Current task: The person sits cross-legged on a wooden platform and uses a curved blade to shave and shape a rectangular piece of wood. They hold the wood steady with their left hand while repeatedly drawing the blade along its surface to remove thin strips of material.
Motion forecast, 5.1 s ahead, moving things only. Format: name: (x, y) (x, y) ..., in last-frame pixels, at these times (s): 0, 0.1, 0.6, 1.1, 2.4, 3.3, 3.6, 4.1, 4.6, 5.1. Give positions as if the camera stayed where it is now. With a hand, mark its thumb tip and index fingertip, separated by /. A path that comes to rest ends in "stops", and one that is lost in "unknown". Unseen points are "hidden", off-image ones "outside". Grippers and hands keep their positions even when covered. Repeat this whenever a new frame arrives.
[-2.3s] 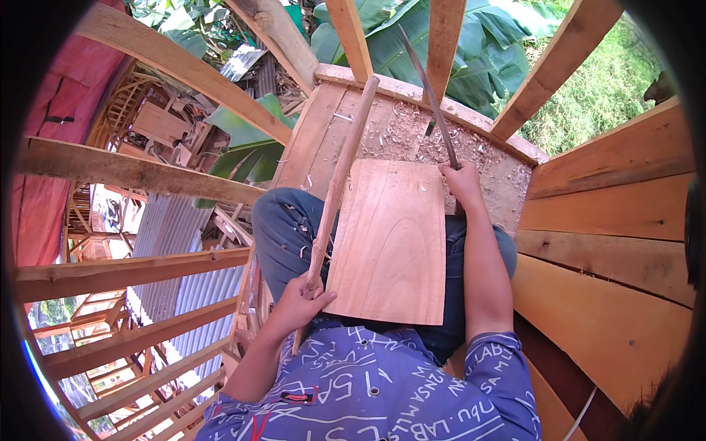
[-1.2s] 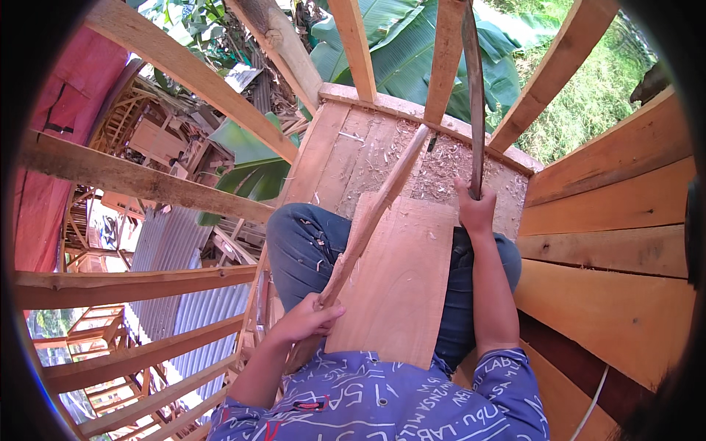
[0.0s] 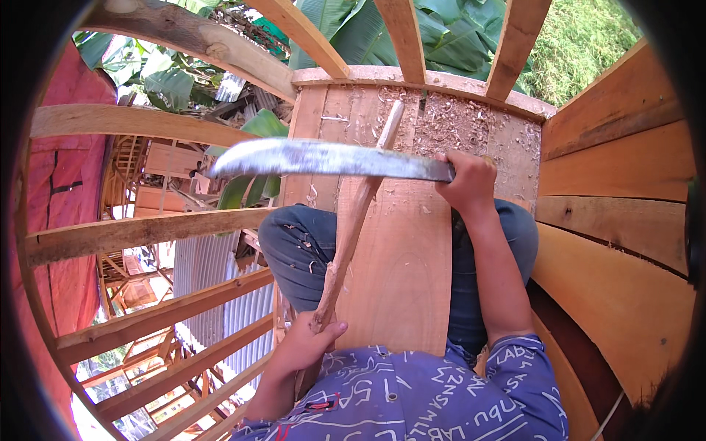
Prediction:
long wooden stick: (347, 243) (343, 248) (374, 226) (369, 220) (372, 238) (376, 234) (389, 243) (382, 236) (384, 226) (387, 267)
curved machete with wooden handle: (347, 161) (403, 85) (335, 165) (404, 83) (343, 181) (355, 153) (405, 86) (359, 149) (354, 140) (465, 75)
left hand: (345, 326)/(332, 335) (341, 333)/(327, 341) (370, 309)/(353, 324) (369, 308)/(350, 322) (364, 336)/(343, 345) (370, 329)/(348, 339) (378, 333)/(354, 342) (369, 336)/(347, 343) (375, 328)/(353, 334) (366, 356)/(343, 363)
right hand: (442, 156)/(450, 164) (463, 141)/(470, 149) (437, 168)/(445, 174) (455, 162)/(461, 171) (441, 176)/(446, 178) (455, 170)/(458, 169) (469, 166)/(472, 166) (462, 171)/(466, 171) (456, 173)/(459, 177) (487, 151)/(491, 156)

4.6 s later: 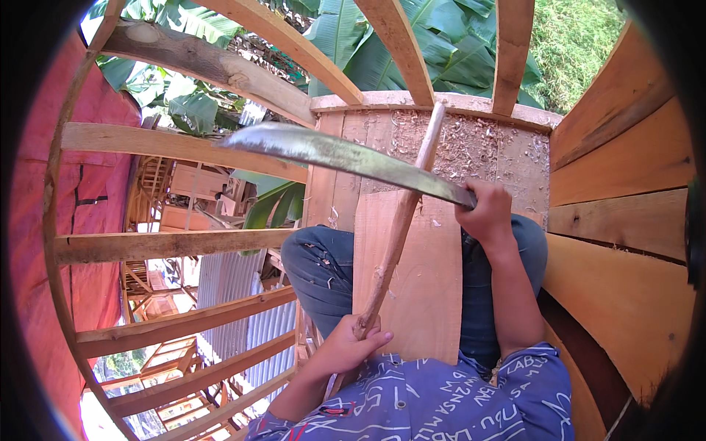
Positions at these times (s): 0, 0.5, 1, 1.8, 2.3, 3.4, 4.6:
long wooden stick: (396, 243) (400, 281) (370, 269) (367, 273) (370, 271) (392, 245) (381, 260)
curved machete with wooden handle: (366, 163) (465, 94) (389, 165) (421, 173) (464, 84) (467, 110) (466, 110)
left hand: (388, 338)/(367, 344) (379, 365)/(357, 372) (363, 322)/(343, 324) (364, 301)/(358, 303) (365, 297)/(363, 300) (365, 309)/(352, 312) (367, 302)/(354, 309)
right hand: (462, 190)/(466, 193) (492, 166)/(497, 171) (468, 193)/(472, 191) (482, 185)/(484, 178) (520, 155)/(532, 160) (519, 187)/(527, 191) (514, 175)/(524, 182)

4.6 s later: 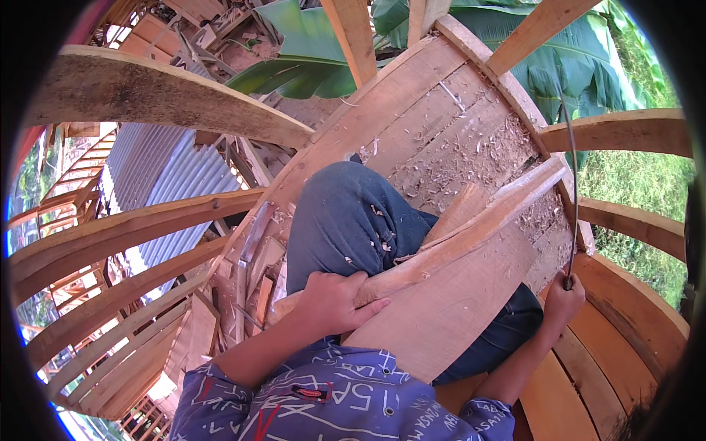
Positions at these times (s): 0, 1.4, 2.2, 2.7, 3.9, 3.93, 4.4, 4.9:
long wooden stick: (425, 262) (419, 234) (415, 246) (415, 243) (417, 229) (421, 226) (418, 246) (378, 270)
curved machete with wooden handle: (575, 193) (546, 182) (470, 207) (471, 202) (535, 173) (522, 176) (513, 165) (513, 169)
left hand: (385, 304)/(355, 294) (373, 294)/(347, 290) (371, 295)/(353, 288) (370, 292)/(350, 287) (369, 290)/(350, 280) (371, 289)/(351, 280) (381, 293)/(349, 286) (337, 308)/(317, 295)
right hand: (560, 272)/(560, 283) (537, 255)/(541, 256) (534, 262)/(540, 263) (529, 262)/(537, 264) (538, 258)/(541, 258) (535, 259)/(538, 257) (534, 250)/(540, 247) (531, 256)/(537, 257)

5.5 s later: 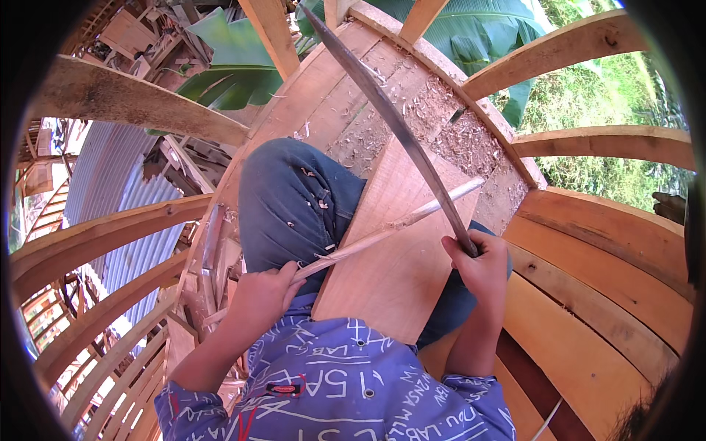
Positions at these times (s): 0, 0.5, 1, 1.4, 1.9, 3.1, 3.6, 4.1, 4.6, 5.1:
long wooden stick: (355, 247) (365, 249) (361, 245) (361, 243) (366, 238) (367, 226) stops
curved machete with wooden handle: (406, 138) (478, 162) (465, 166) (437, 181) (470, 189) (463, 196) (479, 194) (486, 193) (455, 204) (474, 192)
right hand: (446, 239)/(453, 247) (448, 249)/(448, 260) (436, 256)/(436, 265) (427, 263)/(427, 272) (463, 245)/(446, 260) (460, 243)/(443, 259) (472, 241)/(451, 259) (469, 246)/(445, 263) (452, 258)/(434, 276) (467, 236)/(442, 252)

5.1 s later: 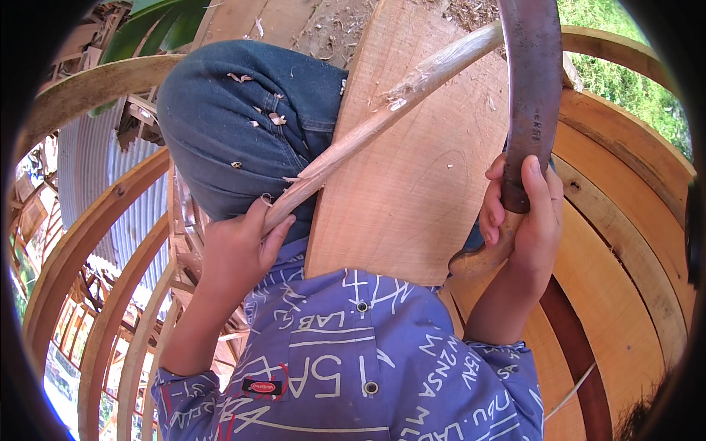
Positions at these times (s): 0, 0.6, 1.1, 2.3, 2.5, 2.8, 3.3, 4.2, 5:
long wooden stick: (364, 131) (364, 132) (359, 129) (334, 120) (336, 118) (332, 113) (335, 122) (357, 121) (368, 123)
curved machete with wooden handle: (534, 88) (514, 75) (518, 77) (482, 91) (499, 88) (470, 86) (369, 89) (495, 72) (521, 71)
right hand: (525, 157)/(485, 176) (512, 139)/(473, 161) (524, 138)/(487, 160) (492, 148)/(464, 172) (509, 138)/(477, 162) (488, 149)/(461, 176) (444, 174)/(430, 202) (514, 124)/(478, 150) (523, 129)/(487, 156)

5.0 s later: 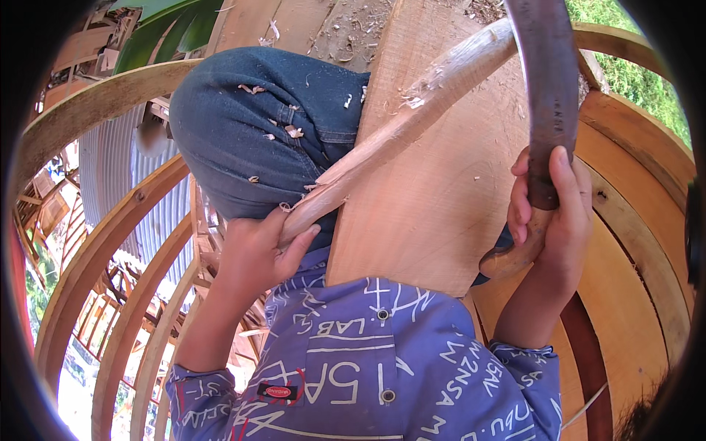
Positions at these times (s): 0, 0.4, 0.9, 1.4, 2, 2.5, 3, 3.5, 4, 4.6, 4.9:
long wooden stick: (392, 132) (393, 134) (383, 136) (387, 133) (378, 133) (382, 131) (378, 127) (362, 131) (367, 132) (374, 132) (388, 137)
curved machete with wooden handle: (550, 83) (550, 84) (501, 92) (527, 88) (494, 93) (528, 93) (538, 88) (479, 101) (481, 107) (509, 91) (546, 71)
right hand: (552, 147)/(514, 174) (544, 154)/(505, 179) (529, 169)/(494, 197) (547, 161)/(509, 189) (525, 174)/(493, 203) (544, 162)/(509, 191) (535, 163)/(501, 191) (516, 183)/(489, 215) (509, 189)/(481, 219) (524, 158)/(489, 184) (544, 150)/(508, 176)

